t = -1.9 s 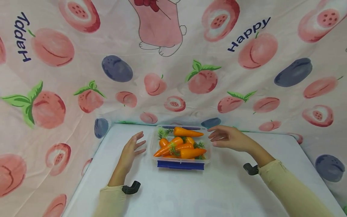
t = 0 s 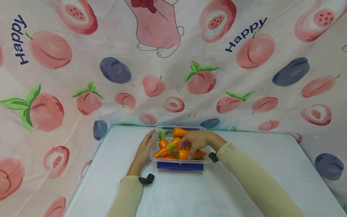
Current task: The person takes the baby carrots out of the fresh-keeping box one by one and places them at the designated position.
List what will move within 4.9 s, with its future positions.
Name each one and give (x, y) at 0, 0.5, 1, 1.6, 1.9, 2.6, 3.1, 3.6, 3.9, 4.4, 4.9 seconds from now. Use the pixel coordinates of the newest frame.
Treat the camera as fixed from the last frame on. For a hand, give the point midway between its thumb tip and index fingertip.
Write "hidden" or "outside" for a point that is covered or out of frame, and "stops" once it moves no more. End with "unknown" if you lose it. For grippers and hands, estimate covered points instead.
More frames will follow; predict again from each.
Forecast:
orange carrot with green top: (191, 155) (189, 156) (189, 154) (189, 150) (190, 148) (199, 142) (208, 140) (216, 139) (220, 140) (222, 143) (222, 145)
right hand: (184, 155) (180, 154) (180, 151) (181, 146) (182, 141) (192, 132) (204, 130) (214, 127) (220, 128) (223, 132) (223, 135)

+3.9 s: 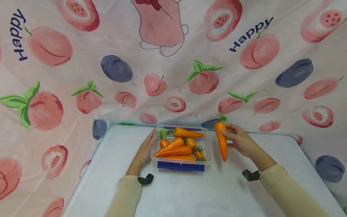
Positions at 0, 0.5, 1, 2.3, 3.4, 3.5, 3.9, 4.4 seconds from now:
orange carrot with green top: (222, 140) (224, 143) (223, 146) (220, 150) stops
right hand: (222, 129) (224, 133) (224, 136) (222, 142) (223, 143) stops

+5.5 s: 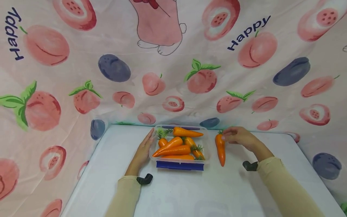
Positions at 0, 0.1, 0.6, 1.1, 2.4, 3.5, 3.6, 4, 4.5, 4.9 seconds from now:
right hand: (222, 135) (222, 135) (213, 130) (200, 128) (182, 131) stops

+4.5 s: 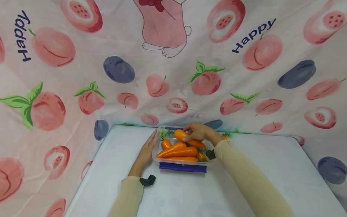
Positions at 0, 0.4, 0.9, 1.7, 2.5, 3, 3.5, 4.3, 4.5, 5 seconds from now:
orange carrot with green top: (189, 140) (190, 138) (192, 137) (197, 136) (204, 134) (211, 133) (220, 132) (231, 135) (232, 137) (236, 139)
right hand: (184, 135) (184, 134) (186, 132) (192, 131) (200, 128) (208, 125) (217, 124) (230, 127) (231, 127) (235, 131)

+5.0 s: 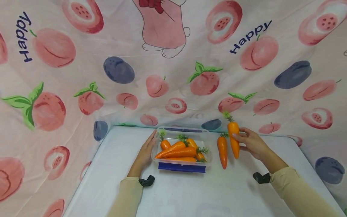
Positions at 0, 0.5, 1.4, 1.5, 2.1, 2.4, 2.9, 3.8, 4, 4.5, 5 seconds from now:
orange carrot with green top: (234, 139) (236, 141) (235, 145) (234, 145) (233, 147) (232, 147) (232, 147) (232, 149) (232, 149) (231, 147) (230, 145)
right hand: (234, 131) (236, 135) (236, 142) (236, 143) (235, 145) (234, 145) (233, 145) (235, 145) stops

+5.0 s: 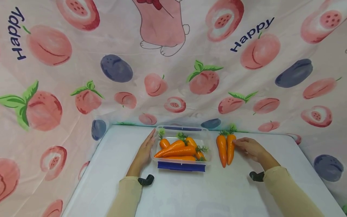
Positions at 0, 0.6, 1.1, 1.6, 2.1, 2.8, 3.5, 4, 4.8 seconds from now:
right hand: (235, 142) (232, 136) (223, 133) (211, 129) (195, 132) (185, 144) (187, 149) (188, 149) (190, 142)

